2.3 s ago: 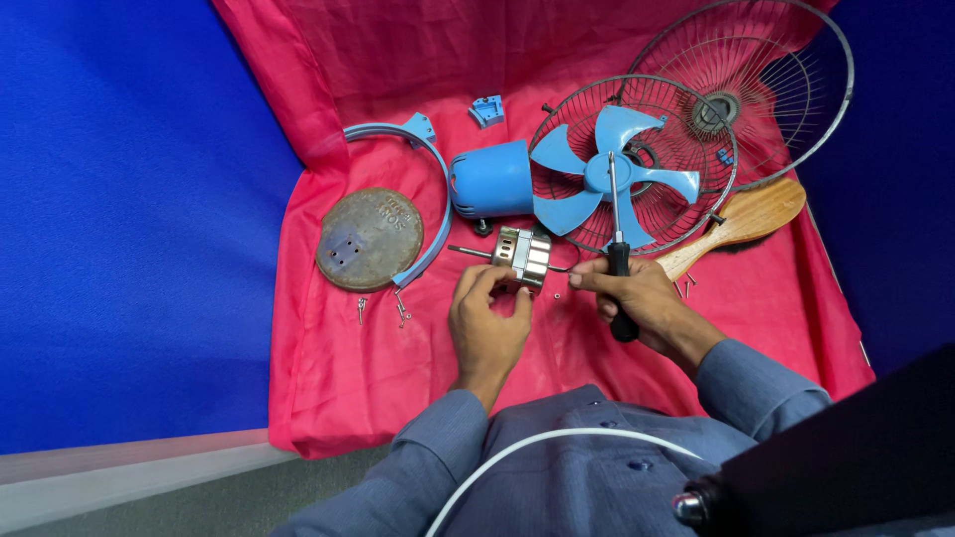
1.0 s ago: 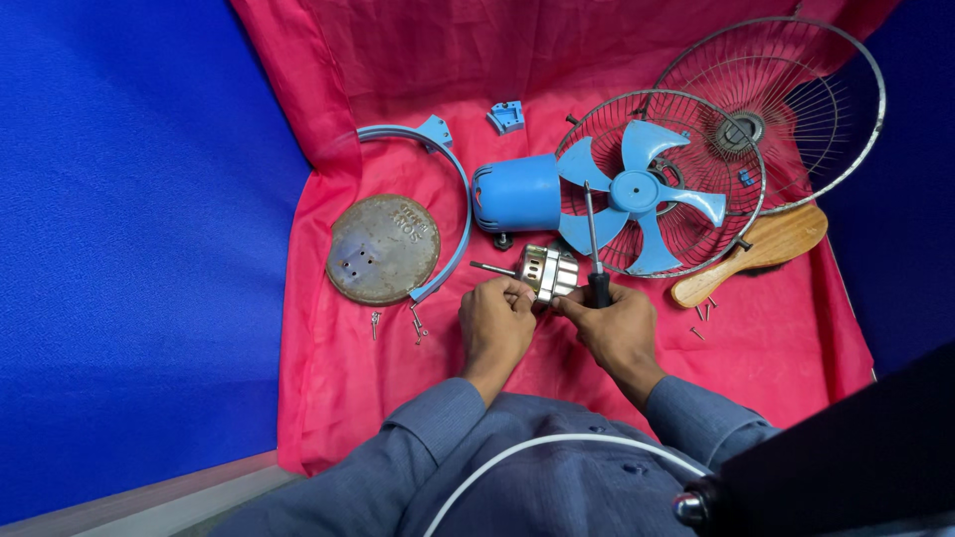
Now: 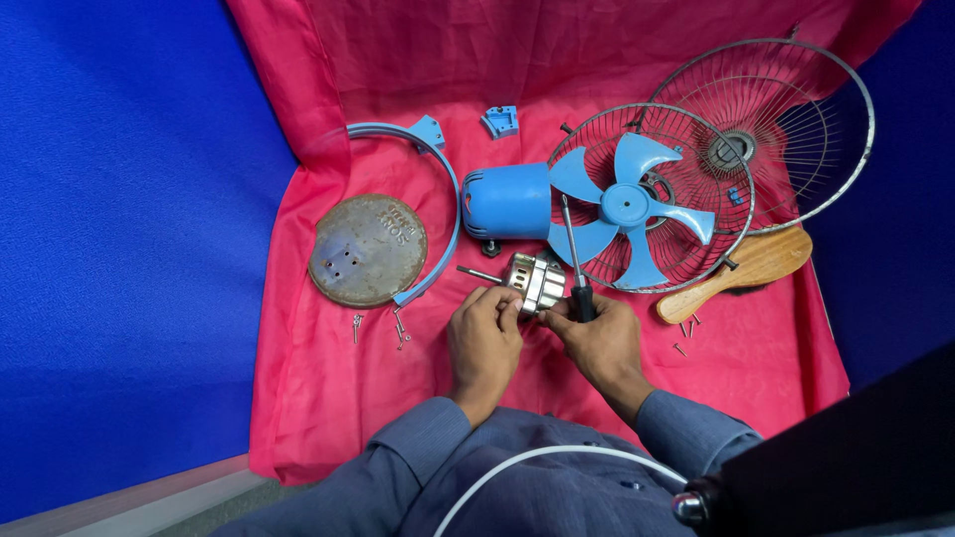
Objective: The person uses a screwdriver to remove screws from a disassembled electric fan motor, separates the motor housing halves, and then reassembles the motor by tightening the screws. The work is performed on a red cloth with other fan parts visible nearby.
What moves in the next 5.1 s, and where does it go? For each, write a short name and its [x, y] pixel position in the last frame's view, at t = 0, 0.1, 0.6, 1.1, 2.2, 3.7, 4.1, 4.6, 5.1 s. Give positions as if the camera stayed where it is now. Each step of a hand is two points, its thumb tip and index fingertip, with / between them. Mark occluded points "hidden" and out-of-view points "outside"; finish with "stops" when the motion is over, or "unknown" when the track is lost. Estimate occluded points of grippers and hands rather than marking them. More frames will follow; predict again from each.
black-handled screwdriver: [580, 283] [580, 284] [579, 285] [580, 283] [578, 279] [542, 292] stops
right hand: [545, 314]/[554, 318] [544, 315]/[554, 319] [545, 317]/[556, 322] [545, 315]/[554, 320] [546, 311]/[554, 312] [539, 319]/[551, 304] stops

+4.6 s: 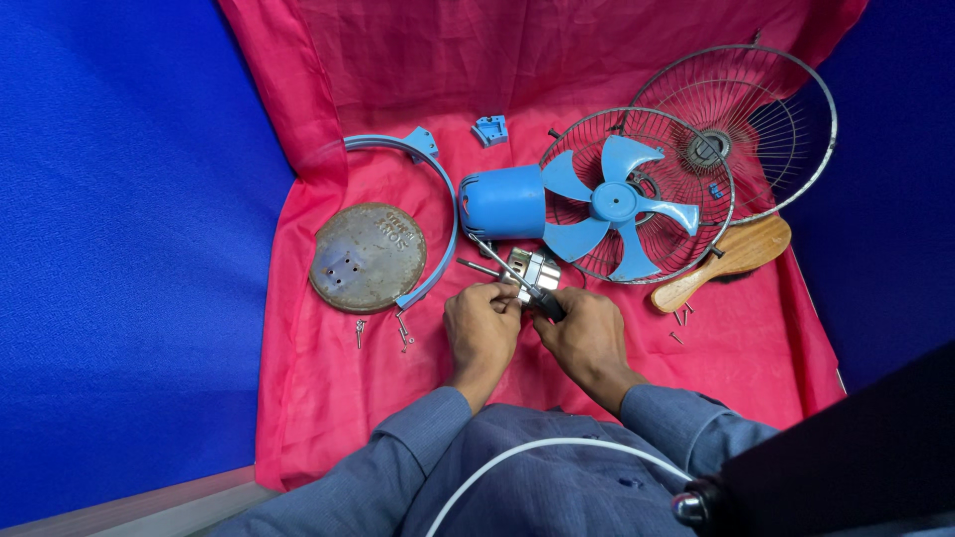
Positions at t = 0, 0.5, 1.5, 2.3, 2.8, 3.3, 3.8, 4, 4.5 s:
black-handled screwdriver: [534, 291] [538, 289] [544, 282] [542, 284] [548, 285] [550, 282] [548, 279] [553, 273] [563, 284]
left hand: [516, 300]/[513, 290] [516, 301]/[514, 291] [515, 300]/[514, 287] [526, 305]/[516, 290] [540, 305]/[519, 290] [531, 305]/[516, 288] [524, 303]/[511, 286] stops
right hand: [538, 317]/[541, 300] [539, 314]/[545, 302] [537, 313]/[541, 299] [539, 315]/[539, 299] [548, 313]/[562, 282] [545, 312]/[552, 286] [545, 315]/[544, 287] [542, 314]/[538, 295] [533, 311]/[535, 303]

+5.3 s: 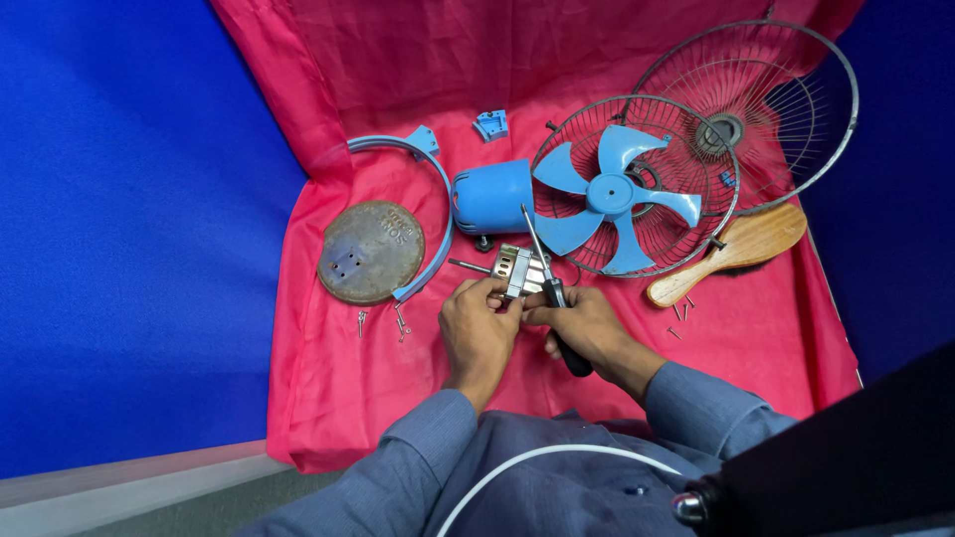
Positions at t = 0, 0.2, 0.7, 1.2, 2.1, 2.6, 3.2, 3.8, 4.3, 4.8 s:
black-handled screwdriver: [555, 291] [552, 291] [553, 304] [572, 290] [586, 294] [607, 315] [616, 322] [627, 326] [628, 326] [642, 322]
left hand: [517, 302]/[504, 284] [515, 301]/[502, 285] [520, 300]/[504, 289] [527, 299]/[509, 288] [540, 296]/[513, 286] [535, 294]/[511, 281] [542, 295]/[523, 282] [545, 296]/[522, 283] stops
right hand: [528, 315]/[526, 310] [531, 317]/[529, 312] [533, 329]/[528, 318] [570, 325]/[557, 296] [590, 324]/[584, 293] [621, 346]/[616, 315] [646, 349]/[630, 325] [654, 353]/[641, 328] [659, 353]/[643, 327] [675, 350]/[661, 324]

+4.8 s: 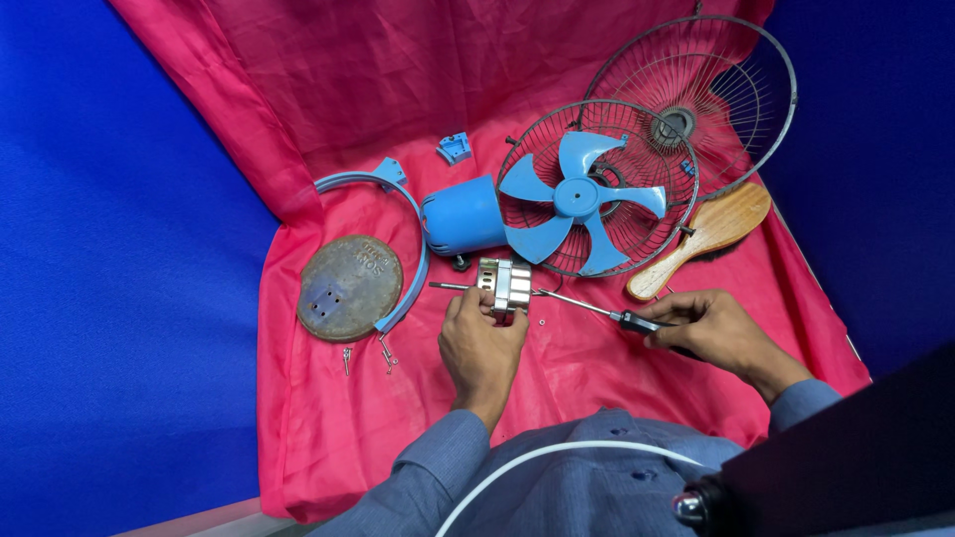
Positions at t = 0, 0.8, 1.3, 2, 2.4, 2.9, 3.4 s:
black-handled screwdriver: [619, 318] [600, 326] [598, 330] stops
left hand: [521, 312]/[492, 304] [516, 310]/[491, 296] [506, 314]/[488, 299] stops
right hand: [655, 341]/[638, 317] [631, 345]/[612, 323] [631, 346]/[610, 328] stops

